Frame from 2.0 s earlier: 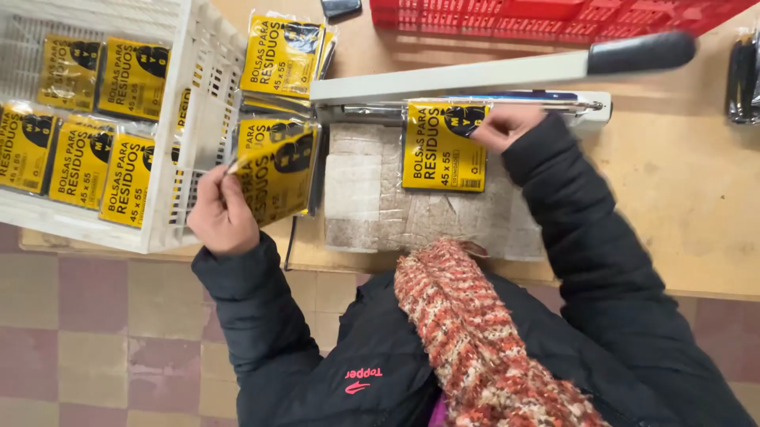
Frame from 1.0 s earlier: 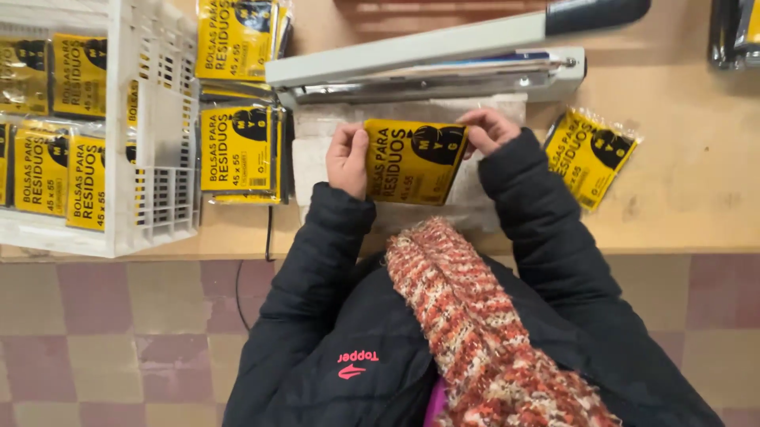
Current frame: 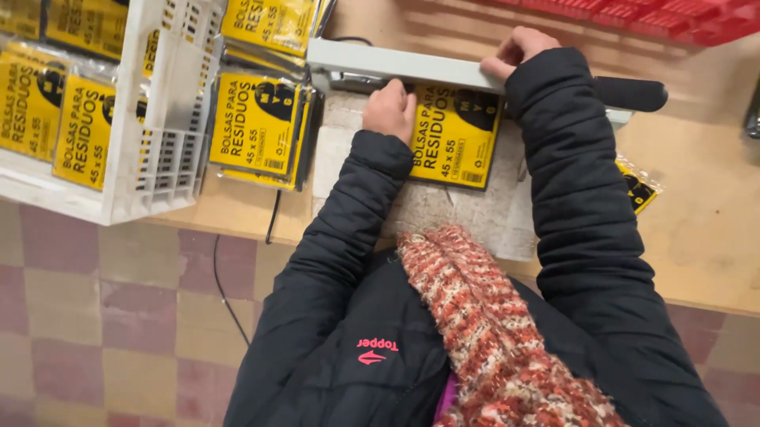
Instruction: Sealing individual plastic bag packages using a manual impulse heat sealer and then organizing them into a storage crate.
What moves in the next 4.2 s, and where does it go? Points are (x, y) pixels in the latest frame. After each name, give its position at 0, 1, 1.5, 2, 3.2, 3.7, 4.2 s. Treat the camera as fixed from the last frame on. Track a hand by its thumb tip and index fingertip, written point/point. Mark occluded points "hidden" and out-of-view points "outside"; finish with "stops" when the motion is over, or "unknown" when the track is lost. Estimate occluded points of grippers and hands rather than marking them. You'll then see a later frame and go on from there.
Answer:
impulse heat sealer lever with black handle: (487, 75) (486, 73) (492, 77) (530, 67) (530, 67) (530, 67) (536, 69)
yellow trash bag packet: (455, 135) (452, 134) (452, 134) (454, 127) (629, 198) stops
yellow trash bag packet: (255, 123) (262, 121) (270, 121) (259, 132) (451, 155) (452, 142) (458, 137)
left hand: (415, 95)/(403, 102) (234, 108)/(209, 112) (251, 121)/(226, 123) (231, 127)/(223, 114) (417, 93)/(412, 94) (414, 97)/(398, 99) (412, 104)/(406, 98)
right hand: (484, 66)/(504, 58) (484, 67)/(505, 61) (500, 56)/(514, 52) (484, 115)/(504, 110) (494, 111)/(497, 108) (498, 96)/(506, 102) (503, 59)/(529, 55)

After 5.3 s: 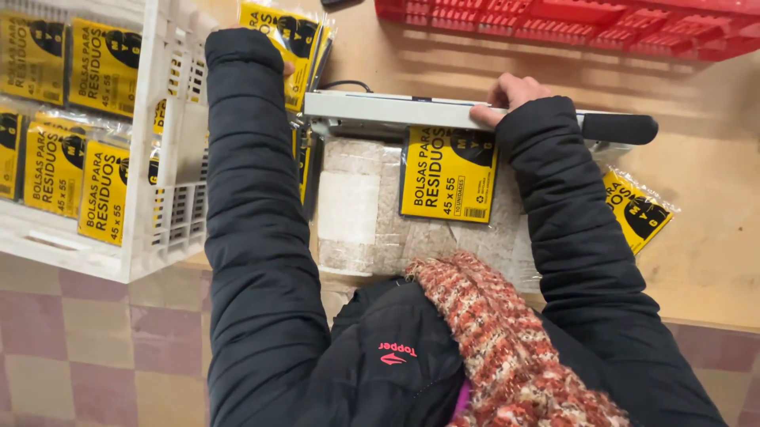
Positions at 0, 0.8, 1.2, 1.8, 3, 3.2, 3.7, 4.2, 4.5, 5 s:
impulse heat sealer lever with black handle: (480, 115) (486, 126) (526, 137) (526, 137) (484, 144) (485, 142) (489, 143) (486, 145) (520, 160) (520, 160)
yellow trash bag packet: (449, 173) (449, 173) (449, 181) (624, 239) (641, 240) stops
yellow trash bag packet: (289, 53) (231, 129) (303, 237) (439, 240) (447, 202) (445, 196) (445, 196) (445, 196) (445, 196) (525, 196)
yellow trash bag packet: (257, 191) (257, 191) (257, 191) (257, 191) (257, 191) (257, 191) (269, 173) (249, 231) (252, 267) (363, 263)
left hand: (291, 71)/(263, 48) (210, 109)/(185, 103) (270, 222)/(258, 221) (401, 213)/(398, 201) (401, 160)/(395, 161) (286, 167)/(272, 163) (240, 168)/(223, 170) (216, 208)/(208, 207) (218, 248)/(217, 245) (306, 242)/(307, 240)
right hand: (473, 112)/(497, 103) (498, 103)/(512, 93) (471, 176)/(493, 164) (569, 211)/(604, 195) (486, 134)/(507, 123) (486, 131)/(510, 117) (484, 130)/(509, 116) (486, 123)/(511, 114) (501, 158)/(504, 151) (550, 191)/(562, 168)

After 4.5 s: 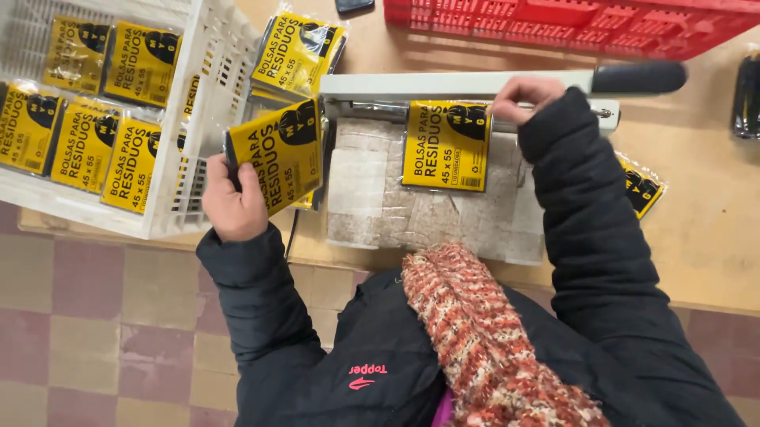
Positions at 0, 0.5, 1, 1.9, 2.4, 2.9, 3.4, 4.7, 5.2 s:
impulse heat sealer lever with black handle: (503, 83) (503, 83) (503, 83) (492, 83) (481, 100) (476, 100) (479, 96) (506, 82) (506, 82)
yellow trash bag packet: (446, 145) (518, 161) (622, 187) (622, 187) (622, 187) (622, 187) (622, 187) hidden hidden
yellow trash bag packet: (278, 154) (374, 168) (448, 173) (451, 144) (446, 151) (446, 151) (446, 151) (601, 199) (610, 190)
yellow trash bag packet: hidden (284, 149) (284, 149) (284, 149) (284, 149) (286, 149) (294, 144) (454, 195) (455, 211)
left hand: (245, 165)/(243, 165) (321, 172)/(321, 172) (406, 160)/(409, 157) (412, 124)/(403, 121) (287, 149)/(258, 145) (251, 140)/(248, 142) (270, 132)/(259, 129) (391, 188)/(390, 184) (395, 196)/(394, 192)
right hand: (492, 105)/(495, 102) (542, 164)/(551, 144) (498, 154)/(497, 141) (478, 77)/(502, 69) (487, 93)/(507, 87) (480, 94)/(500, 88) (482, 89)/(502, 83) (589, 186)/(623, 175) (510, 205)/(516, 210)

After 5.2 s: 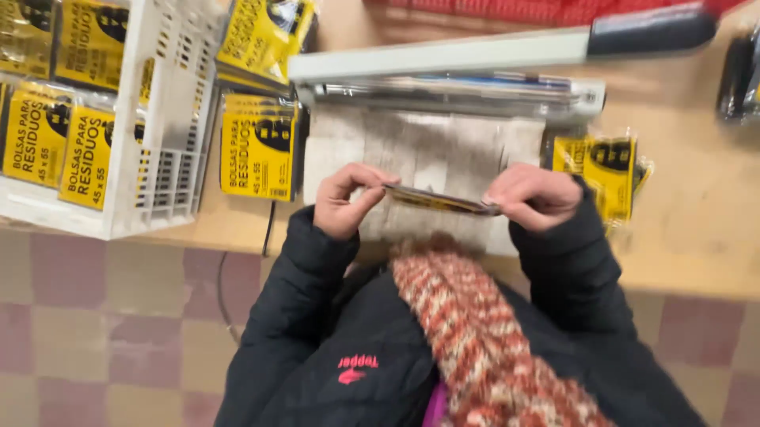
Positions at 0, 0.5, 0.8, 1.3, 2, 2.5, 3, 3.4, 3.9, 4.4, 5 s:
impulse heat sealer lever with black handle: (499, 50) (499, 50) (492, 55) (463, 77) (462, 60) (466, 70) (492, 63) (492, 63) (492, 63) (492, 63) (469, 83)
yellow trash bag packet: (439, 199) (434, 136) (439, 135) (438, 134) (438, 134) (438, 134) (428, 126) (581, 173) (617, 184) stops
yellow trash bag packet: (266, 38) (266, 38) (266, 38) (266, 38) (281, 38) (235, 57) (289, 151) (387, 183) (428, 176) (431, 141) (435, 143)
left hand: (377, 182)/(376, 177) (393, 108)/(383, 106) (395, 107)/(385, 105) (296, 25)/(284, 36) (279, 47)/(260, 31) (225, 68)/(211, 44) (252, 154)/(240, 149) (339, 172)/(332, 168) (385, 149)/(388, 141) (396, 101)/(386, 106) (397, 103)/(387, 105)
right hand: (498, 191)/(505, 196) (482, 102)/(492, 103) (468, 57)/(496, 43) (468, 77)/(489, 70) (465, 72)/(486, 68) (478, 67)/(492, 61) (455, 119)/(483, 97) (608, 176)/(630, 177) (474, 130)/(471, 132) (481, 99)/(490, 107) (464, 75)/(484, 71)

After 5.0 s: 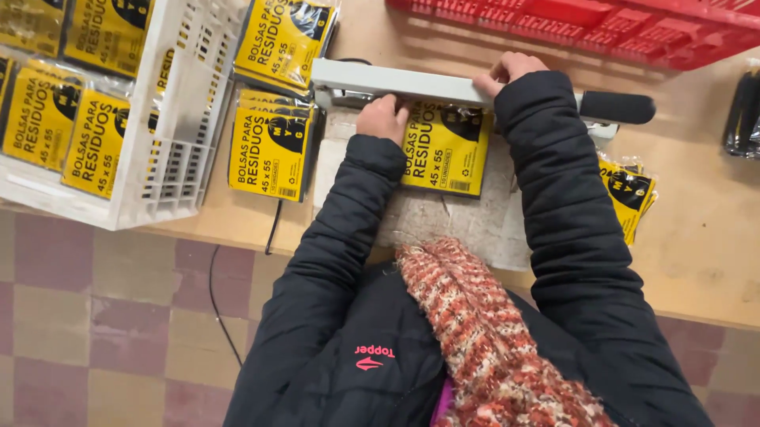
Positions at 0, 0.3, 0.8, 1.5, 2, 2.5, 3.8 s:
impulse heat sealer lever with black handle: (483, 91) (478, 94) (485, 99) (485, 97) (516, 85) (467, 50) (522, 82)
yellow trash bag packet: (443, 148) (448, 149) (448, 149) (448, 149) (448, 149) (491, 144) (628, 196)
yellow trash bag packet: (270, 153) (270, 153) (268, 158) (269, 146) (257, 163) (347, 179) (452, 148)
left hand: (405, 106)/(395, 108) (358, 108)/(349, 116) (256, 141)/(223, 135) (227, 138)/(223, 133) (210, 172)/(213, 171) (290, 183)/(296, 177) (410, 122)/(404, 120)
right hand: (477, 82)/(496, 79) (479, 88)/(498, 85) (485, 94)/(502, 92) (483, 86)/(499, 81) (555, 64)/(542, 76) (517, 142)/(537, 115) (493, 68)/(523, 59)

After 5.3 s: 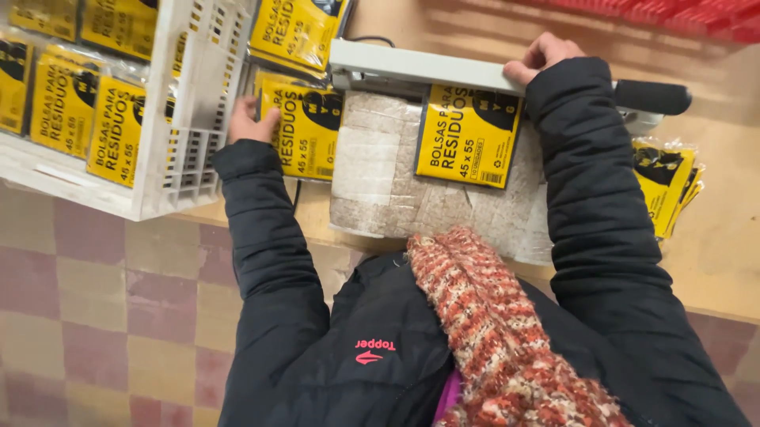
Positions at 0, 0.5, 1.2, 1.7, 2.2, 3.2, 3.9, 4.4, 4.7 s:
impulse heat sealer lever with black handle: (508, 77) (526, 84) (549, 67) (549, 67) (549, 67) (501, 76) (502, 77) (552, 62) (552, 62)
yellow trash bag packet: (468, 135) (468, 135) (579, 160) (645, 185) stops
yellow trash bag packet: (299, 128) (264, 161) (438, 207) (471, 159) (467, 141) (469, 134) (469, 134) (469, 134) (466, 123)
yellow trash bag packet: hidden (291, 133) (291, 133) (291, 133) (291, 133) (291, 133) (288, 125) (259, 201) (435, 289)
left hand: (273, 110)/(258, 99) (234, 139)/(225, 131) (358, 169)/(358, 157) (418, 121)/(421, 120) (427, 99)/(416, 105) (255, 121)/(238, 120) (259, 113)/(245, 104) (225, 141)/(209, 142) (277, 158)/(260, 158)
right hand: (508, 71)/(533, 65) (536, 69)/(542, 64) (612, 152)/(625, 139) (508, 112)/(514, 107) (526, 90)/(542, 99) (510, 76)/(534, 75) (508, 72)/(535, 68) (519, 104)/(539, 88) (497, 111)/(516, 107)

